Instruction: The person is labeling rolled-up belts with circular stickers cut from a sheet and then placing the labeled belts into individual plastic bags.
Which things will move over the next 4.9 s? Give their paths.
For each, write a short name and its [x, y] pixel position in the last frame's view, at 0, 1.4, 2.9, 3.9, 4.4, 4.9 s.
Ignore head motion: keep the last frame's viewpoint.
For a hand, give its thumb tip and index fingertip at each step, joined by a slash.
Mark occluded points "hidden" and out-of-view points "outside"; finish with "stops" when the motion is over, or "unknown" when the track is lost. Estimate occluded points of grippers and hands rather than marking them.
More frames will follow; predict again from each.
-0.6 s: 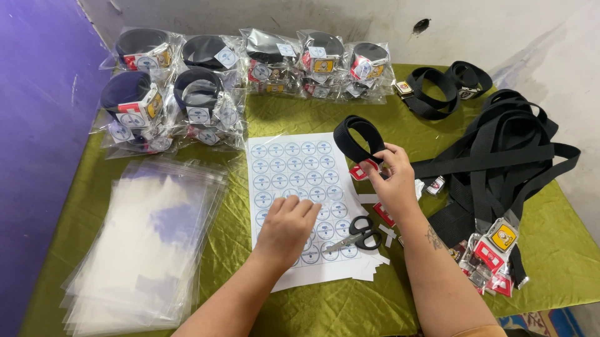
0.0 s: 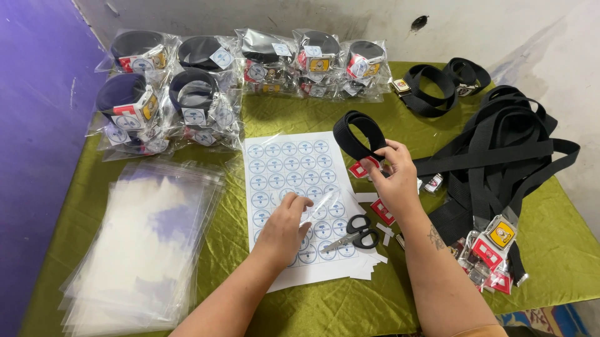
rolled black belt with red tag: [360, 139] [320, 201] [320, 190] [330, 170] [324, 167] [315, 181]
clear plastic bag: [309, 208] [297, 164] [287, 158] [307, 142] [299, 145] [290, 156]
left hand: [303, 225]/[309, 207] [276, 196]/[285, 166] [308, 204]/[306, 180] [316, 215]/[324, 182] [276, 179]/[254, 170] [287, 180]/[284, 169]
right hand: [362, 160]/[371, 161] [337, 221]/[340, 216] [340, 210]/[342, 201] [338, 197]/[346, 192] [333, 193]/[343, 188] [332, 206]/[337, 196]

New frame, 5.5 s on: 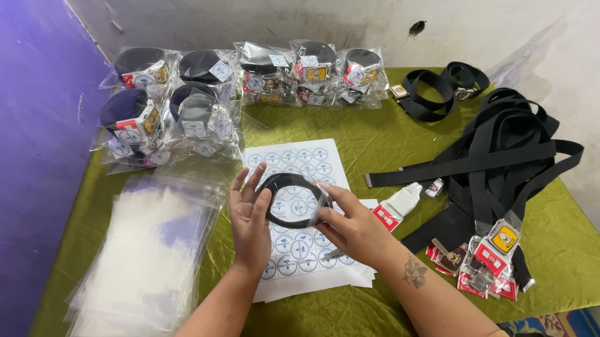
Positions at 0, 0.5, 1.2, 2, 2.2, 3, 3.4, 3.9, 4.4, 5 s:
rolled black belt with red tag: [292, 200] [293, 193] [299, 188] [301, 193] [300, 193] [304, 191] [304, 196] [297, 193] [297, 191] [308, 179]
clear plastic bag: [255, 173] [252, 166] [254, 164] [265, 170] [271, 177] [272, 174] [281, 180] [272, 175] [267, 173] [289, 157]
left hand: [265, 192]/[247, 172] [261, 194]/[237, 173] [272, 189]/[263, 170] [293, 199]/[284, 181] [291, 200]/[286, 188] [287, 193]/[280, 185] [299, 200]/[290, 192] [278, 196]/[281, 191] [284, 198]/[277, 179] [311, 212]/[309, 202]
right hand: [314, 222]/[312, 214] [310, 219]/[314, 212] [311, 211]/[318, 202] [305, 213]/[318, 207] [300, 214]/[314, 208] [318, 202]/[321, 205] [308, 209]/[317, 207] [306, 221]/[302, 203] [304, 220]/[300, 203] [338, 184]/[337, 191]

